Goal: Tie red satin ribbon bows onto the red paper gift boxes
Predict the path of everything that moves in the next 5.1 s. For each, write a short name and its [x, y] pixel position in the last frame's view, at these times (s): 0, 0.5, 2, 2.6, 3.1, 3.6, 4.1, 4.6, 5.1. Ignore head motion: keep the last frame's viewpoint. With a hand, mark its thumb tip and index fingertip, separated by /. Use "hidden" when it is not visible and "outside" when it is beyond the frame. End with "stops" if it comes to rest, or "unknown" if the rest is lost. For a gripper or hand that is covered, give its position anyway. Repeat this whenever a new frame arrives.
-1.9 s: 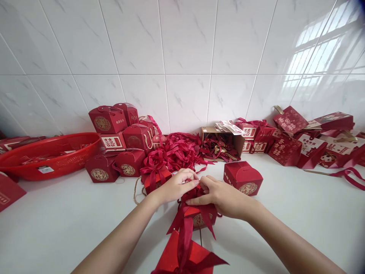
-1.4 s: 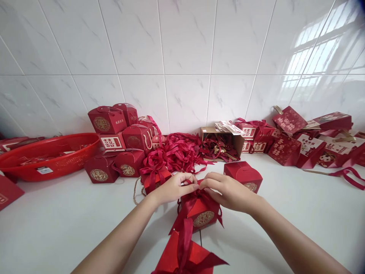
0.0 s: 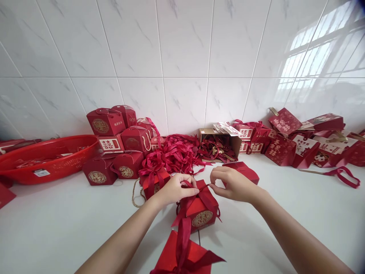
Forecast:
red gift box with gold emblem: [200, 209] [199, 209] [197, 212] [197, 207] [198, 209] [198, 205] [208, 199] [211, 195] [178, 196]
red gift box with ribbon bow: [182, 256] [182, 256] [182, 256] [182, 256] [182, 256] [182, 256] [167, 228] [156, 210] [148, 198]
red satin ribbon bow: [199, 194] [200, 190] [198, 192] [198, 190] [199, 191] [195, 189] [204, 181] [208, 178] [180, 176]
left hand: [201, 190]/[195, 193] [202, 188]/[196, 190] [202, 191]/[190, 193] [200, 186]/[193, 188] [201, 189]/[195, 193] [191, 181]/[188, 171] unknown
right hand: [214, 186]/[216, 189] [212, 185]/[207, 187] [212, 182]/[204, 180] [209, 184]/[205, 183] [215, 180]/[208, 173] [210, 188]/[202, 175] [213, 206]/[202, 171] [215, 202]/[206, 168] [193, 173]/[189, 161]

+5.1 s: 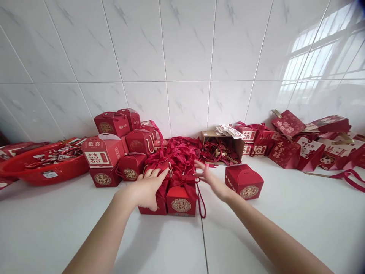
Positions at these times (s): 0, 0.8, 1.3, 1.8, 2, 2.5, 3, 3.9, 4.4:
long red satin ribbon: hidden [219, 171] [213, 167] [241, 172] [257, 165] [226, 177] [222, 162] [230, 168] [254, 179]
left hand: [150, 205]/[167, 167] [211, 148]/[216, 153] [214, 159]/[217, 175] [231, 172]/[220, 188] [235, 183]/[225, 195] [234, 170]/[229, 183] [228, 159]/[225, 159] [235, 169]/[234, 178] [242, 169]/[239, 172]
right hand: [197, 175]/[193, 163] [212, 156]/[211, 160] [218, 165]/[219, 163] [291, 165]/[287, 162] [313, 123]/[309, 127] [303, 133]/[298, 149] [226, 147]/[219, 151] [238, 139]/[239, 142] [286, 126]/[287, 127]

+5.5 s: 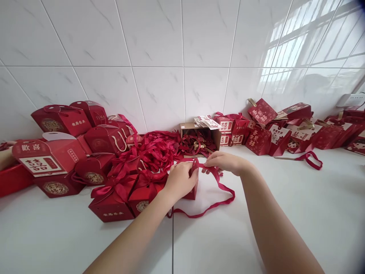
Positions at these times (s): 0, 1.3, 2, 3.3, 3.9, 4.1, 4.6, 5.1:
red gift box with gold lettering: [191, 185] [191, 189] [190, 189] [186, 186] [187, 185] [189, 187] [197, 190] [198, 192]
long red satin ribbon: [228, 192] [227, 193] [227, 191] [219, 188] [199, 166] [220, 170] [213, 187] [215, 187]
left hand: [198, 168]/[199, 172] [201, 171]/[200, 175] [199, 173]/[198, 177] [192, 156]/[196, 153] [181, 171]/[179, 171] [179, 168]/[180, 169] [186, 172]/[186, 171] [189, 173]/[190, 167]
right hand: [205, 167]/[208, 174] [202, 163]/[209, 169] [205, 170]/[211, 175] [195, 156]/[196, 161] [236, 130]/[232, 134] [301, 127]/[295, 131] [193, 167]/[201, 170] [191, 166]/[197, 170]

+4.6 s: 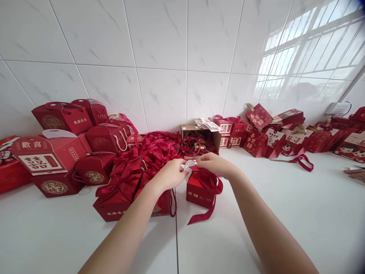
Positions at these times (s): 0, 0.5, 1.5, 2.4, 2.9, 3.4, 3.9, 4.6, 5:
red gift box with gold lettering: [202, 189] [203, 190] [204, 191] [199, 198] [202, 196] [203, 202] [206, 203] [203, 199] [202, 211]
long red satin ribbon: [217, 186] [218, 186] [218, 186] [213, 189] [219, 177] [217, 178] [217, 178] [213, 177] [215, 174]
left hand: [190, 171]/[190, 171] [193, 172]/[194, 167] [189, 162]/[189, 166] [193, 171]/[191, 169] [196, 170]/[191, 174] [199, 177]/[196, 182] [188, 175]/[193, 180] [183, 199]/[190, 191] [196, 162]/[197, 158]
right hand: [197, 167]/[204, 169] [195, 166]/[200, 170] [195, 166]/[199, 171] [214, 183]/[216, 179] [221, 185]/[221, 176] [224, 174]/[226, 180] [222, 173]/[224, 180] [219, 185]/[223, 201] [224, 173]/[223, 160]

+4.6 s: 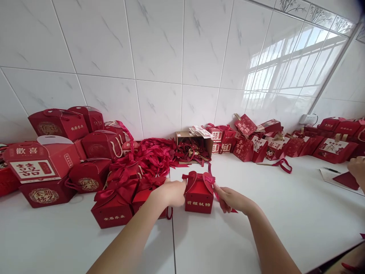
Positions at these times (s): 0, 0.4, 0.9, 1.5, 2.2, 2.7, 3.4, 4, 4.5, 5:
long red satin ribbon: [207, 179] [209, 176] [211, 175] [211, 174] [213, 171] [206, 162] [200, 162] [194, 161] [197, 160] [192, 182]
left hand: [180, 200]/[186, 193] [192, 165]/[193, 162] [178, 150]/[175, 155] [163, 151]/[162, 144] [173, 136]/[171, 135] [195, 127]/[196, 129] [196, 156]/[197, 152] [195, 156]/[195, 162] [189, 167]/[189, 165] [148, 175]/[141, 183]
right hand: [212, 187]/[216, 201] [216, 175]/[216, 164] [226, 167]/[227, 173] [234, 167]/[233, 169] [237, 144]/[235, 148] [211, 132]/[209, 134] [201, 153]/[195, 154] [206, 160]/[194, 165] [212, 161]/[203, 159] [234, 182]/[233, 180]

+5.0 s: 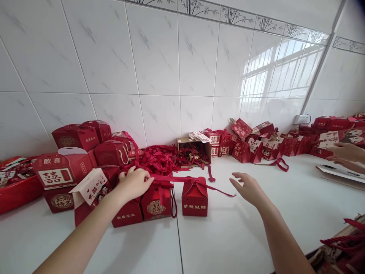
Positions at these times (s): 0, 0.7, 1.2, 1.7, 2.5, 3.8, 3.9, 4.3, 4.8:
red gift box with gold lettering: [195, 198] [194, 198] [203, 201] [204, 200] [204, 202] [203, 203] [203, 203] [202, 204] [203, 206]
long red satin ribbon: [193, 181] [199, 187] [204, 187] [205, 189] [210, 180] [207, 175] [208, 177] [203, 182] [200, 185]
left hand: [154, 176]/[149, 184] [194, 186]/[190, 181] [202, 191]/[193, 185] [188, 184]/[185, 189] [202, 179]/[201, 172] [204, 163]/[209, 170] [199, 165]/[203, 173] [199, 183]/[198, 186] [197, 187]/[197, 187]
right hand: [230, 179]/[229, 178] [206, 180]/[211, 193] [211, 184]/[219, 192] [220, 185]/[229, 194] [209, 181]/[206, 179] [200, 183]/[204, 193] [200, 180]/[207, 194] [200, 179]/[209, 182] [201, 188]/[197, 189]

